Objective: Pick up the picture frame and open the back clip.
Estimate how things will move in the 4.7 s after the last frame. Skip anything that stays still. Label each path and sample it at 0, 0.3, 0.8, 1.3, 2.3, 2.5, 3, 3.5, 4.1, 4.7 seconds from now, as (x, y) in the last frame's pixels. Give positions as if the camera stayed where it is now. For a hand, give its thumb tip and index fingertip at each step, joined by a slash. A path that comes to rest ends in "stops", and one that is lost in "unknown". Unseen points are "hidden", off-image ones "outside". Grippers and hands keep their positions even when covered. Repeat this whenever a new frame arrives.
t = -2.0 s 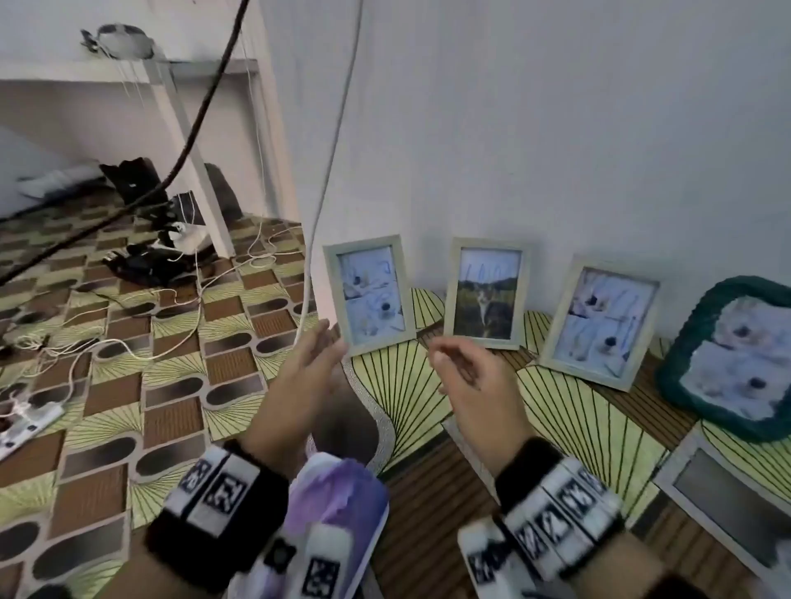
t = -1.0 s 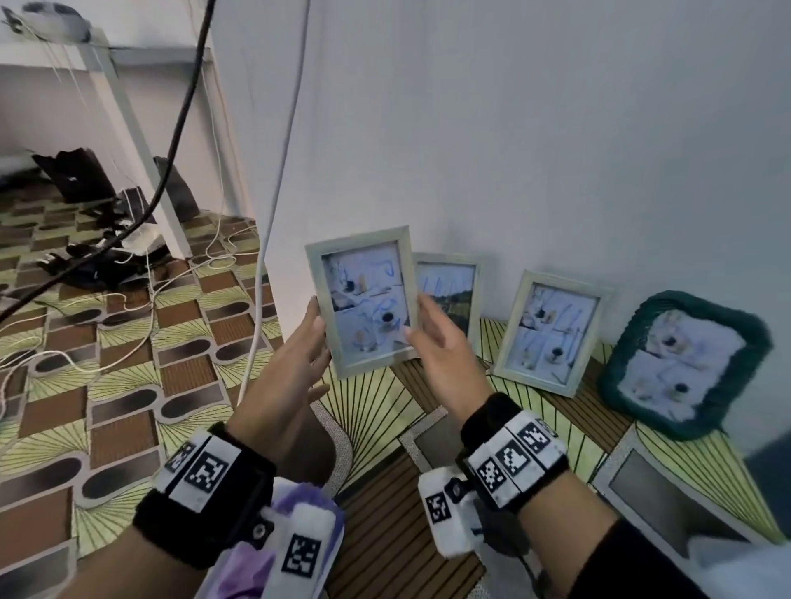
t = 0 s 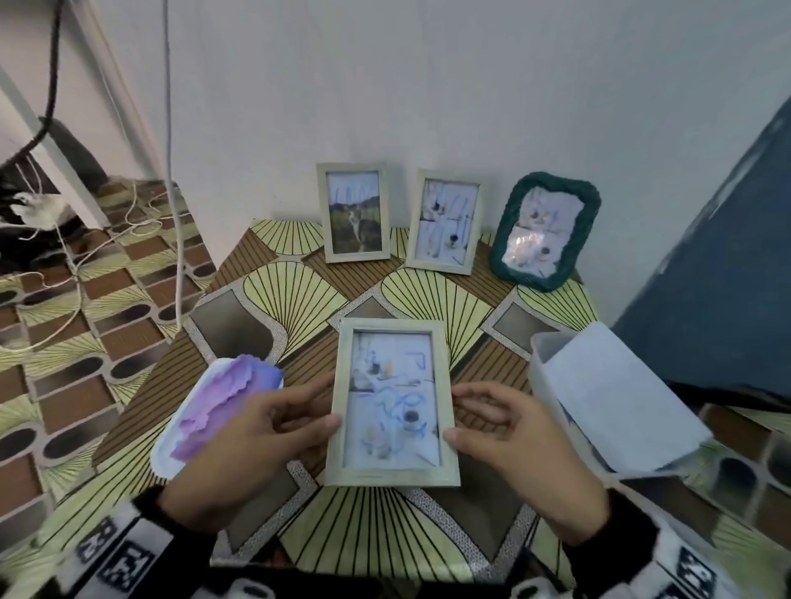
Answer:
pale wooden picture frame: (392, 401) (399, 427) (417, 431) (435, 411) (371, 429) stops
white-backed printed photo paper: (392, 400) (399, 426) (417, 430) (427, 414) hidden hidden hidden hidden hidden hidden
left hand: (335, 424)/(346, 377) (352, 446)/(381, 419) (371, 457)/(392, 394) (403, 379)/(430, 391) (337, 428)/(343, 378) (339, 446)/(346, 387) (346, 416)/(343, 352) (345, 411)/(340, 359) (340, 390)/(344, 358) (341, 405)/(341, 365)
right hand: (447, 438)/(452, 398) (446, 453)/(449, 421) (476, 450)/(471, 425) (476, 426)/(473, 386) (381, 481)/(383, 443) (389, 484)/(394, 451) (419, 402)/(421, 364) (406, 417)/(418, 394) (407, 403)/(433, 414) (411, 385)/(433, 409)

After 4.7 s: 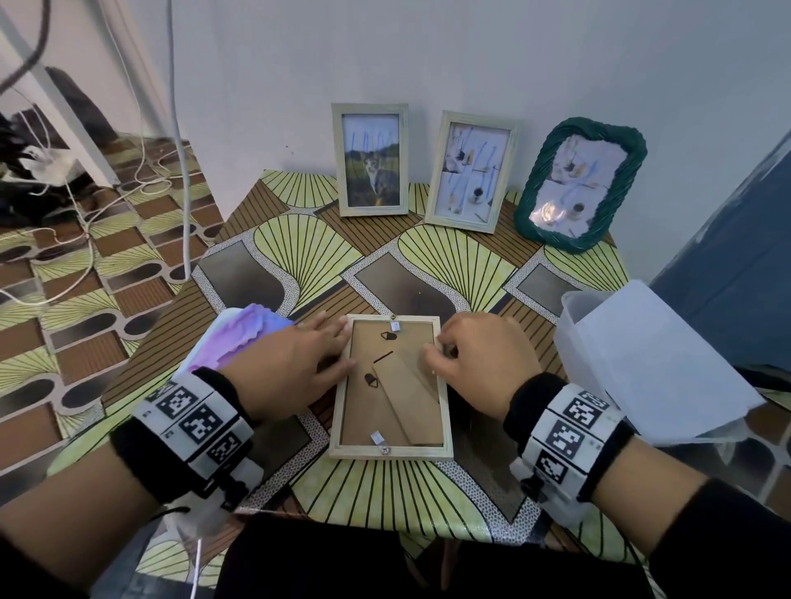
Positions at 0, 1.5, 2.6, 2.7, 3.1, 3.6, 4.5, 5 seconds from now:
pale wooden picture frame: (392, 384) (391, 388) (395, 385) (395, 385) (398, 386) (399, 393) (412, 388) (413, 390)
brown frame backing board: (392, 383) (391, 394) (395, 384) (395, 384) (396, 386) (398, 397) (416, 394) (418, 395)
left hand: (356, 358)/(355, 319) (351, 388)/(335, 321) (333, 348)/(325, 347) (331, 348)/(325, 349) (338, 357)/(326, 360) (355, 379)/(363, 339) (400, 404)/(426, 359) (404, 395)/(430, 364)
right hand: (430, 340)/(452, 367) (465, 420)/(468, 433) (450, 353)/(463, 369) (451, 351)/(467, 371) (451, 355)/(468, 379) (440, 459)/(446, 456) (459, 416)/(452, 364) (462, 424)/(450, 355)

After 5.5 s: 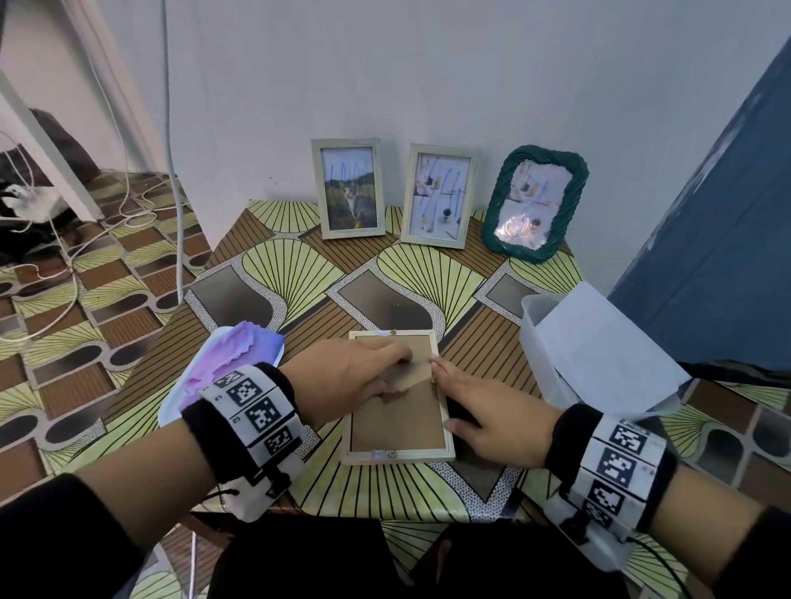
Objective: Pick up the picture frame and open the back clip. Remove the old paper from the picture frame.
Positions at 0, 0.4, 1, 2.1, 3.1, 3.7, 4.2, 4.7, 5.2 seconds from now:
pale wooden picture frame: (397, 395) (397, 394) (414, 389) stops
brown frame backing board: (397, 393) (394, 392) (300, 385) (330, 387) stops
left hand: (390, 379)/(406, 357) (380, 391)/(407, 357) (302, 363)/(340, 332) (378, 359)/(380, 338) (408, 432)/(397, 349) (405, 427)/(398, 338) (408, 425)/(400, 349) (409, 423)/(402, 347) (406, 412)/(384, 361)
right hand: (443, 418)/(430, 355) (440, 417)/(424, 356) (460, 412)/(445, 352) (442, 372)/(444, 359) (424, 421)/(430, 333) (425, 421)/(430, 334) (427, 421)/(428, 337) (423, 434)/(424, 336) (421, 434)/(424, 337)

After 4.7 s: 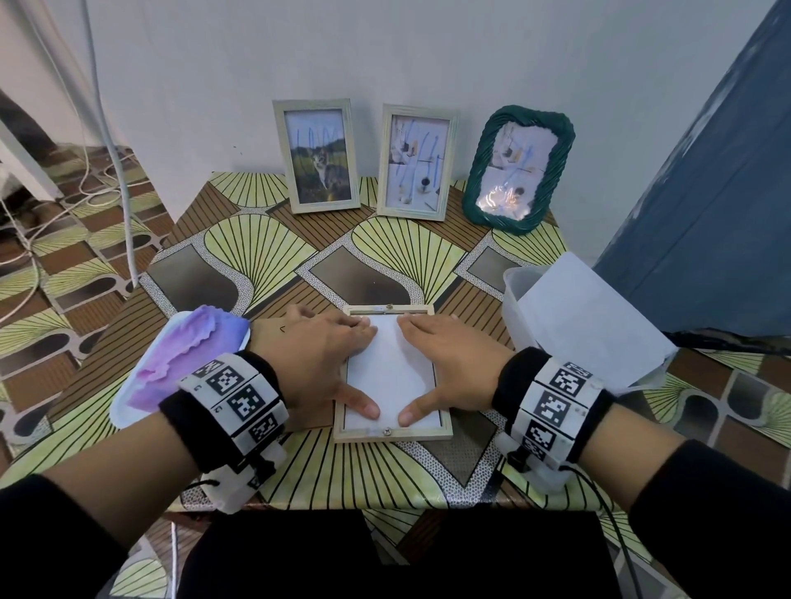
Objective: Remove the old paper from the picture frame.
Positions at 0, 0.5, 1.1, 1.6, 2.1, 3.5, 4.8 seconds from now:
left hand: (384, 408)/(378, 327) (381, 397)/(359, 343) (389, 410)/(359, 330) (386, 411)/(358, 326) (377, 414)/(358, 325) (377, 421)/(367, 321) (409, 419)/(404, 322)
right hand: (399, 419)/(400, 315) (398, 419)/(401, 316) (397, 421)/(402, 317) (399, 421)/(403, 317) (399, 420)/(402, 309) (397, 419)/(400, 312) (417, 432)/(422, 316)

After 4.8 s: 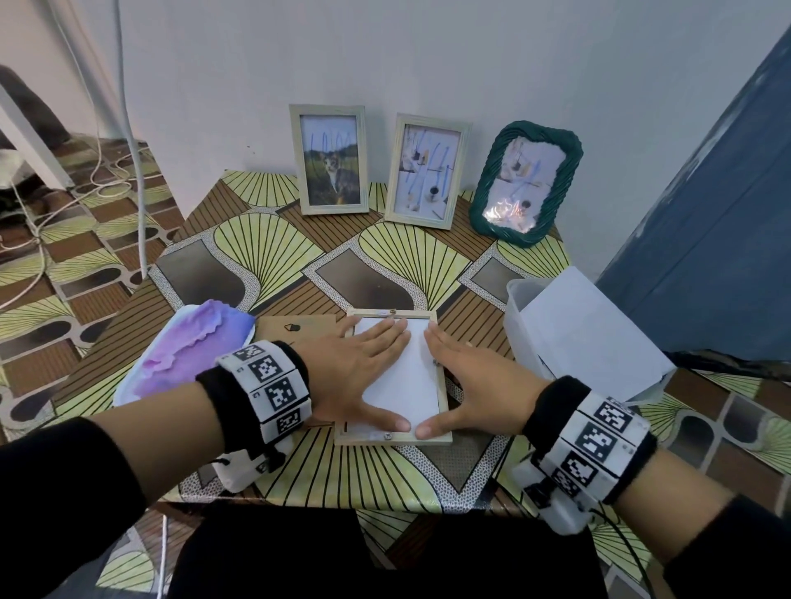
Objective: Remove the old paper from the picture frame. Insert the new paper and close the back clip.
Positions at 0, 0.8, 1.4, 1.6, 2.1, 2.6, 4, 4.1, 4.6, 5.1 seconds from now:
white-backed printed photo paper: (395, 375) (396, 376) (396, 378) (398, 388) (373, 375) (349, 366) (496, 356) (504, 355) (510, 366) (512, 370)
clear plastic container: (580, 348) (580, 348) (580, 348) (580, 348) (580, 348) (580, 348) (581, 353) (582, 354) (575, 353) (564, 360)
left hand: (408, 422)/(407, 326) (408, 419)/(412, 322) (419, 416)/(429, 327) (422, 413)/(435, 354) (397, 412)/(390, 330) (369, 403)/(359, 310) (479, 348)/(480, 302) (487, 351)/(481, 308) (478, 316)/(487, 311) (526, 330)/(503, 270)
right hand: (415, 435)/(425, 322) (419, 438)/(428, 318) (419, 440)/(428, 319) (419, 437)/(428, 318) (421, 439)/(428, 317) (418, 418)/(417, 318) (577, 346)/(567, 310) (572, 349)/(559, 313) (530, 381)/(515, 336) (649, 313)/(631, 307)

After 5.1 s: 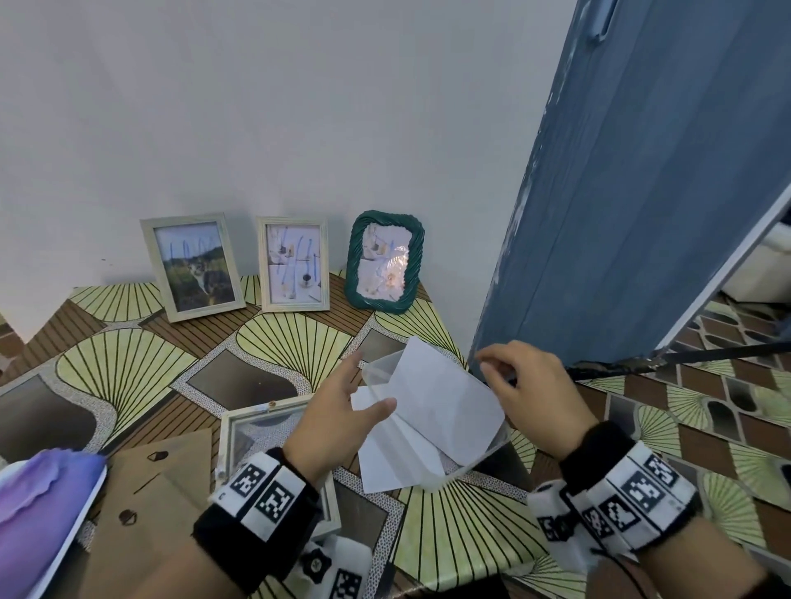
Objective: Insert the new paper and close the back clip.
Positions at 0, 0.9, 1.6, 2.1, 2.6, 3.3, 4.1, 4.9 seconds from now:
white paper sheet: (446, 400) (440, 400) (439, 400) (439, 401) (439, 398) (441, 403) (431, 410) (412, 327)
left hand: (393, 400)/(367, 346) (388, 403)/(385, 361) (385, 408)/(378, 360) (386, 408)/(374, 358) (387, 407)/(378, 359) (388, 407)/(386, 363) (391, 406)/(384, 361) (337, 374)/(331, 328)
right hand: (484, 363)/(473, 359) (476, 379)/(470, 380) (479, 381)/(467, 374) (462, 383)/(471, 385) (458, 381)/(479, 391) (473, 376)/(475, 385) (457, 387)/(459, 371) (449, 316)/(447, 284)

